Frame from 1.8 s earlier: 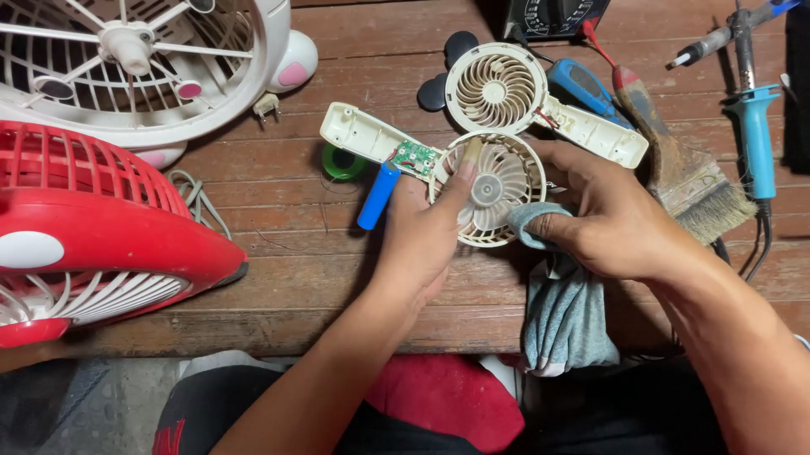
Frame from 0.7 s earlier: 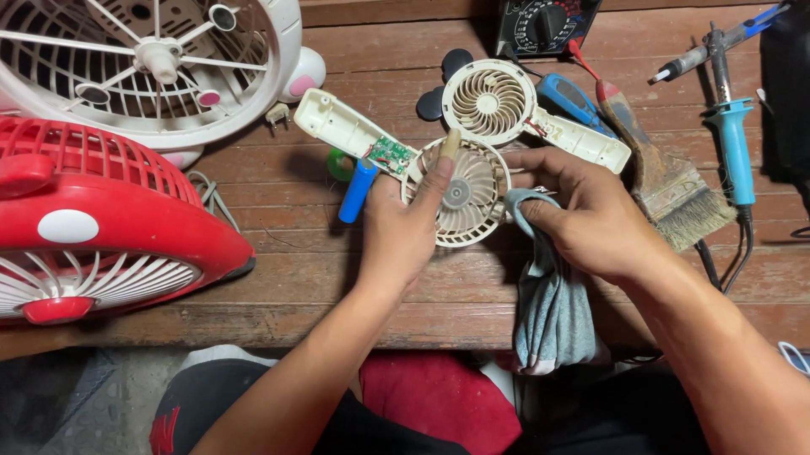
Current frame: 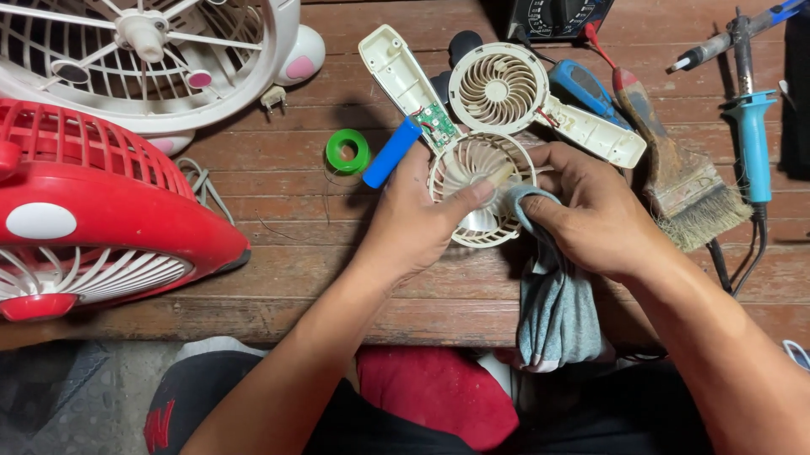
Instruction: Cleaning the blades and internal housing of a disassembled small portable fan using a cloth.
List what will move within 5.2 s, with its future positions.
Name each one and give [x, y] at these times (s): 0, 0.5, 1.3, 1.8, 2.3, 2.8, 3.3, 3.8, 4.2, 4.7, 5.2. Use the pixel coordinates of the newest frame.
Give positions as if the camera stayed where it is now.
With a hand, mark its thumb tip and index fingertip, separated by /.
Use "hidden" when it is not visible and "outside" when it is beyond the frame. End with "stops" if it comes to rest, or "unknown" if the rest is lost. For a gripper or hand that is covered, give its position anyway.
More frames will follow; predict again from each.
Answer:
gray-blue cleaning cloth: [556, 291] [555, 300] [548, 306] [551, 311] [550, 309] [555, 296] [553, 303] stops
left hand: [489, 181]/[470, 133] [491, 174]/[469, 136] [473, 170]/[455, 155] [476, 172]/[456, 157] [478, 173]/[459, 160] [468, 162]/[454, 141] [466, 170]/[450, 162] [467, 171]/[450, 152] [464, 171]/[450, 152] [462, 165]/[449, 148] [465, 166]/[451, 158]
right hand: [519, 199]/[508, 171] [513, 220]/[503, 173] [503, 228]/[492, 158] [495, 232]/[505, 167] [497, 227]/[505, 162] [524, 203]/[497, 169] [509, 218]/[492, 168] [506, 222]/[489, 174] [507, 219]/[496, 185] [516, 216]/[485, 173] [508, 219]/[490, 170]

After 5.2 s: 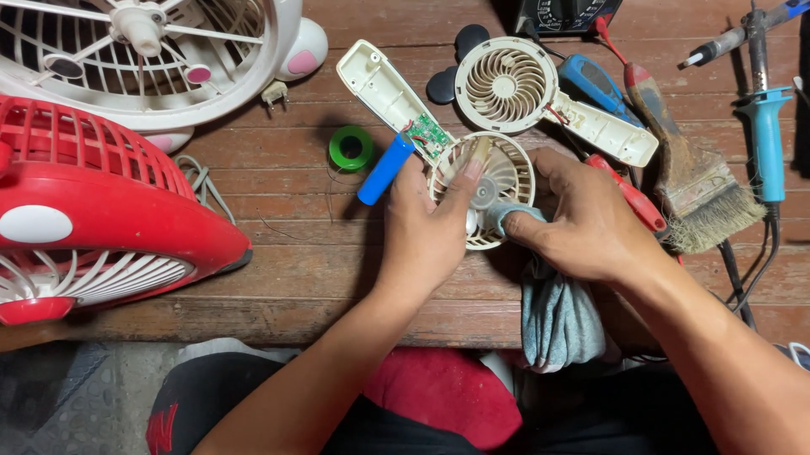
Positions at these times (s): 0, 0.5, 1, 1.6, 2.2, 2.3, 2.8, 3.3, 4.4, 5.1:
cream mini fan half with blades and blue battery: [456, 164] [458, 167] [437, 159] [449, 162] [481, 180] [484, 174] [485, 160] [475, 164] [449, 170] [443, 187]
gray-blue cleaning cloth: [559, 303] [559, 306] [566, 289] [586, 265] [562, 298] [563, 293] [540, 281] [531, 287] [555, 284] [577, 275]
left hand: [471, 165]/[456, 157] [472, 168]/[454, 156] [457, 149]/[446, 122] [466, 157]/[455, 132] [505, 180]/[504, 135] [501, 160]/[518, 127] [436, 148]/[461, 127] [418, 160]/[502, 135] [473, 156]/[459, 134] [464, 174]/[391, 146]
right hand: [514, 219]/[495, 168] [511, 222]/[503, 173] [559, 190]/[531, 172] [590, 158]/[598, 184] [535, 212]/[513, 178] [534, 202]/[519, 185] [518, 208]/[513, 180] [519, 221]/[501, 180] [525, 200]/[524, 159] [590, 156]/[594, 164]

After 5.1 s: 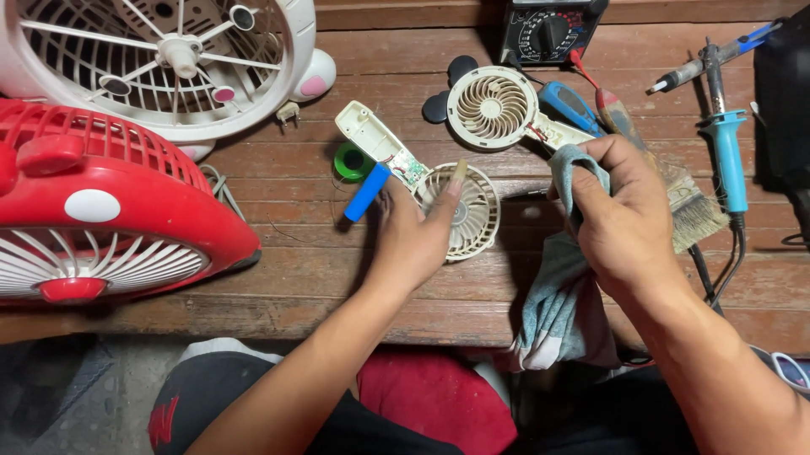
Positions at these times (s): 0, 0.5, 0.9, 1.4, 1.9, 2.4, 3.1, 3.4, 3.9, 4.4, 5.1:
gray-blue cleaning cloth: [558, 273] [559, 275] [533, 279] [496, 254] [497, 274] [508, 261] [526, 290] [583, 246] [540, 275] [563, 240] [538, 288]
left hand: [456, 182]/[392, 159] [464, 177]/[399, 166] [541, 228]/[506, 228] [484, 160]/[485, 187] [465, 155]/[466, 182] [512, 204]/[503, 227] [528, 213]/[518, 222] [537, 238]/[511, 245] [523, 222]/[499, 239] [533, 261]/[539, 231] [452, 212]/[398, 202]
right hand: [566, 167]/[570, 173] [560, 173]/[563, 175] [518, 208]/[531, 202] [518, 236]/[519, 255] [522, 364]/[547, 359] [562, 231]/[540, 249] [549, 220]/[545, 218] [738, 118]/[712, 146] [540, 290]/[555, 289] [626, 177]/[559, 134] [514, 221]/[559, 220]

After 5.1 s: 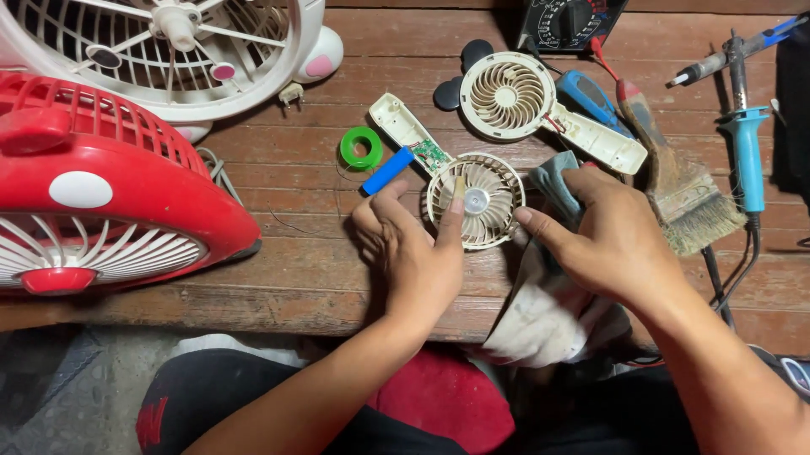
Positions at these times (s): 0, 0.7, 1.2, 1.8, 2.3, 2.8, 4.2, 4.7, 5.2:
cream mini fan half with blades and blue battery: [454, 179] [454, 172] [459, 171] [477, 190] [469, 190] [463, 181] [439, 171] [455, 176] [467, 188]
gray-blue cleaning cloth: [544, 284] [540, 275] [539, 274] [536, 303] [530, 308] [528, 302] [543, 253] [539, 289] [537, 305]
left hand: [459, 204]/[402, 192] [463, 184]/[429, 172] [472, 180]/[463, 177] [493, 199]/[489, 172] [476, 194]/[473, 169] [477, 190]/[467, 164] [448, 170]/[443, 157] [466, 177]/[451, 177] [481, 193]/[470, 183]
right hand: [522, 214]/[568, 215] [532, 196]/[543, 197] [504, 227]/[537, 187] [504, 245]/[537, 211] [492, 243]/[520, 231] [501, 225]/[527, 196] [586, 163]/[584, 213] [497, 229]/[524, 172] [507, 233]/[532, 219]

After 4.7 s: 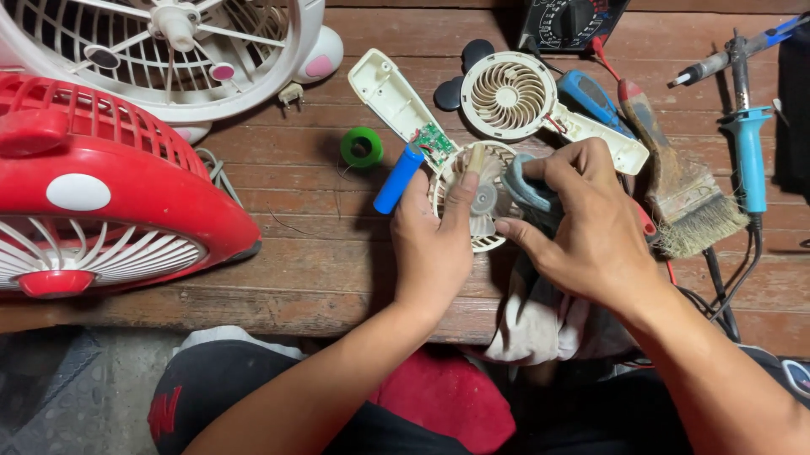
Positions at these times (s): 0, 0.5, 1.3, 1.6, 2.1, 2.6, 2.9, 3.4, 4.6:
cream mini fan half with blades and blue battery: [458, 173] [470, 186] [461, 179] [473, 189] [461, 175] [478, 180] [465, 172] [475, 180] [473, 172]
left hand: [469, 175]/[453, 175] [483, 191]/[472, 181] [467, 184]/[460, 180] [480, 194]/[469, 174] [468, 170]/[469, 153] [482, 182]/[470, 156] [473, 165]/[474, 152] [480, 181]/[472, 165] [478, 163]/[469, 140]
right hand: [500, 228]/[527, 170] [510, 231]/[535, 217] [500, 216]/[518, 199] [502, 239]/[520, 222] [513, 204]/[521, 197] [500, 225]/[528, 210] [525, 190]/[537, 202] [499, 241]/[539, 223] [490, 226]/[541, 222]

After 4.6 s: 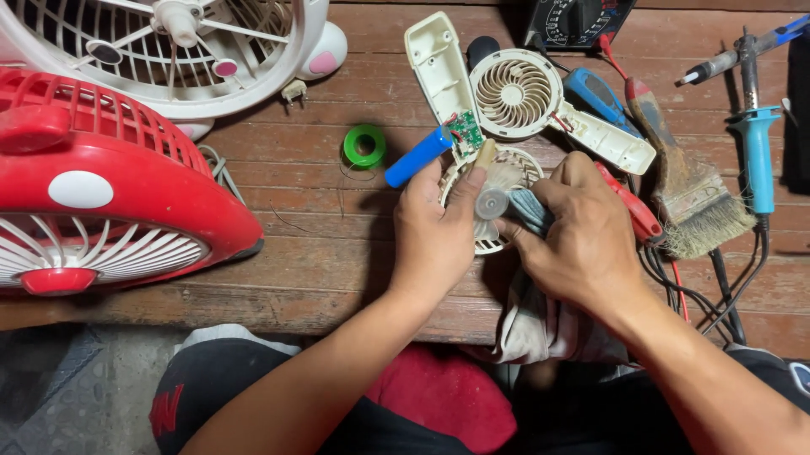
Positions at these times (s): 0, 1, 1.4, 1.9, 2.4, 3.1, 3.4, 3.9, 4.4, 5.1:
gray-blue cleaning cloth: [535, 302] [542, 304] [540, 306] [536, 306] [538, 305] [542, 315] [541, 312] [544, 313] [557, 292] [558, 278]
left hand: [483, 163]/[474, 140] [480, 171]/[476, 156] [482, 179]/[476, 161] [472, 170]/[471, 155] [478, 165]/[476, 159] [479, 178]/[476, 160] [477, 170]/[476, 161] [485, 167]/[484, 157] [476, 160]/[479, 142] [503, 185]/[488, 164]
right hand: [494, 227]/[545, 223] [505, 223]/[524, 200] [498, 231]/[529, 229] [493, 225]/[520, 215] [500, 225]/[520, 209] [495, 228]/[526, 218] [501, 223]/[523, 214] [507, 227]/[528, 219] [542, 196]/[533, 188] [538, 201]/[543, 163]

